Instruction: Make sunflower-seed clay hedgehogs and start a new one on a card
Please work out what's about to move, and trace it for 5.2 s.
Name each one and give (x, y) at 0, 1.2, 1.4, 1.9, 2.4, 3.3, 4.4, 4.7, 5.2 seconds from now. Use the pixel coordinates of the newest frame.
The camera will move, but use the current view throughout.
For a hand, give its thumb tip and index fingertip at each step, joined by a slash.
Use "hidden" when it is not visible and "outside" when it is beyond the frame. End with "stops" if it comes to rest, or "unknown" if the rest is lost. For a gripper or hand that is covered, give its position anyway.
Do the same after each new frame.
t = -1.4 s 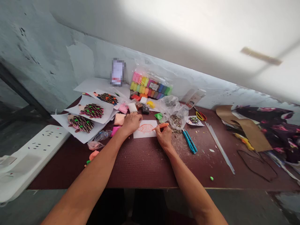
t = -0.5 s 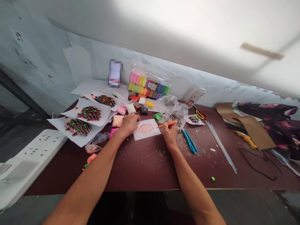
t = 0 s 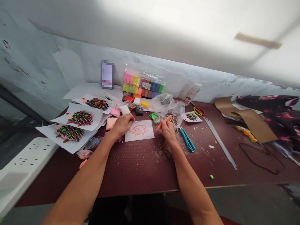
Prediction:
orange marker pen: (164, 122) (161, 126) (161, 126) (161, 122) (162, 122) (161, 125) (163, 133) stops
left hand: (130, 122)/(134, 122) (131, 121)/(135, 121) (130, 121)/(135, 121) (131, 122)/(135, 122) (131, 122)/(134, 124) (127, 119)/(132, 120) (127, 119)/(132, 121) (127, 119)/(132, 121) (125, 115)/(131, 113)
right hand: (161, 120)/(158, 128) (157, 129)/(161, 134) (156, 130)/(161, 134) (157, 130)/(161, 135) (157, 130)/(161, 135) (158, 131)/(161, 136) (158, 129)/(161, 136) (159, 128)/(161, 135) (160, 127)/(161, 132)

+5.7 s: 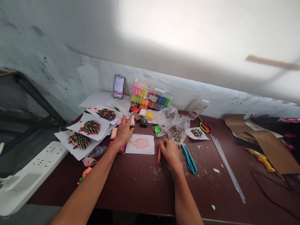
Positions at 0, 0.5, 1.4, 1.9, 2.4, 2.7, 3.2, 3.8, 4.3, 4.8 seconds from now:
white clay packet: (132, 122) (133, 124) (148, 135) (145, 134) (145, 134) (146, 135) (146, 136) (146, 136) (143, 132) (141, 129)
left hand: (132, 127)/(132, 116) (133, 128)/(135, 120) (148, 137)/(151, 127) (146, 135)/(147, 128) (146, 134)/(148, 130) (147, 135)/(149, 133) (148, 137)/(147, 134) (148, 136)/(147, 136) (146, 134)/(147, 131) (142, 128)/(144, 125)
right hand: (161, 142)/(162, 146) (162, 141)/(162, 145) (157, 136)/(155, 142) (151, 138)/(152, 144) (151, 136)/(151, 141) (151, 137)/(150, 143) (149, 138)/(151, 146) (150, 138)/(151, 143) (150, 136)/(149, 138) (146, 130)/(146, 134)

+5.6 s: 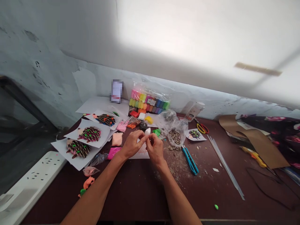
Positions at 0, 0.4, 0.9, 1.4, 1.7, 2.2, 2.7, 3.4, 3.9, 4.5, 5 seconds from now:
white clay packet: (147, 133) (146, 134) (145, 133) (146, 136) (145, 136) (144, 135) (142, 136) (139, 136) (138, 136) (139, 136) (141, 137)
left hand: (148, 135)/(143, 140) (146, 135)/(143, 142) (144, 135)/(144, 142) (144, 136)/(145, 139) (143, 142)/(149, 127) (143, 136)/(145, 133) (140, 136)/(141, 138) (145, 135)/(140, 132) (142, 134)/(138, 133) (143, 136)/(140, 135) (143, 136)/(143, 135)
right hand: (146, 136)/(146, 141) (147, 138)/(146, 143) (148, 138)/(147, 143) (151, 137)/(148, 138) (151, 133)/(150, 139) (148, 136)/(149, 135) (143, 140)/(144, 134) (142, 140)/(142, 135) (140, 141)/(142, 136) stops

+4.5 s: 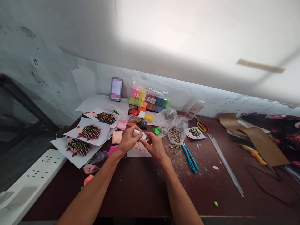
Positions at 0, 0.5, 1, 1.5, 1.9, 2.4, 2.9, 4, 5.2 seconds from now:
white clay packet: (139, 134) (141, 135) (140, 133) (131, 125) (133, 125) (130, 126) (128, 128) stops
small piece of white clay: hidden hidden (149, 137) (153, 132) (152, 133) (147, 132) (144, 135) (143, 134) (144, 142)
left hand: (143, 134)/(140, 133) (144, 135)/(143, 133) (146, 132)/(143, 131) (135, 126)/(132, 120) (132, 127)/(132, 120) (137, 125)/(139, 125) (145, 133)/(146, 133) (144, 136)/(143, 133) (139, 132)/(138, 131)
right hand: (141, 140)/(142, 135) (142, 140)/(142, 136) (147, 137)/(146, 138) (157, 131)/(155, 133) (157, 130)/(154, 132) (150, 131)/(149, 132) (143, 136)/(141, 134) (145, 135)/(144, 134) (147, 140)/(146, 141)

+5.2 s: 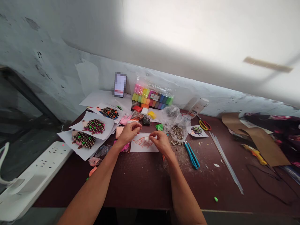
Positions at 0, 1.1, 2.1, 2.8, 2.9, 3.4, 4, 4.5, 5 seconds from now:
small piece of white clay: (147, 138) (147, 134) (154, 132) (147, 140) (147, 140) (148, 139) (147, 134) (146, 128) hidden
left hand: (142, 128)/(142, 127) (149, 135)/(148, 135) (137, 122)/(138, 121) (141, 129)/(141, 129) (141, 130)/(142, 130) (142, 131)/(143, 130) (142, 128)/(146, 124) (131, 122)/(133, 118) (133, 127)/(139, 119)
right hand: (150, 137)/(149, 137) (148, 133)/(146, 132) (154, 131)/(153, 131) (148, 140)/(145, 140) (148, 140)/(145, 140) (149, 139)/(147, 140) (144, 134)/(144, 130) (146, 130)/(146, 127) (139, 124)/(137, 122)

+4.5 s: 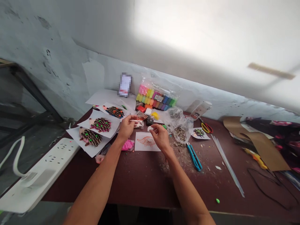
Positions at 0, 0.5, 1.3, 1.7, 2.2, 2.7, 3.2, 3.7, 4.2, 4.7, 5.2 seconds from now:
peach clay packet: (125, 131) (125, 131) (139, 123) (137, 121) (146, 125) (148, 130) (149, 131) (148, 131) (148, 132) stops
left hand: (136, 122)/(139, 118) (137, 127)/(143, 119) (136, 121)/(144, 119) (132, 118)/(138, 118) (143, 118)/(141, 115) (151, 126)/(149, 125) (153, 129)/(151, 128) (151, 128)/(149, 129) (153, 129)/(149, 133) (152, 128)/(147, 135) (153, 130)/(150, 133)
right hand: (150, 130)/(150, 128) (143, 124)/(141, 122) (136, 128)/(134, 129) (130, 132)/(129, 129) (141, 127)/(148, 126) (153, 129)/(152, 132) (152, 131)/(152, 134) (152, 130)/(152, 134) (152, 132)/(150, 130) (150, 135)/(147, 130) (150, 134)/(148, 135)

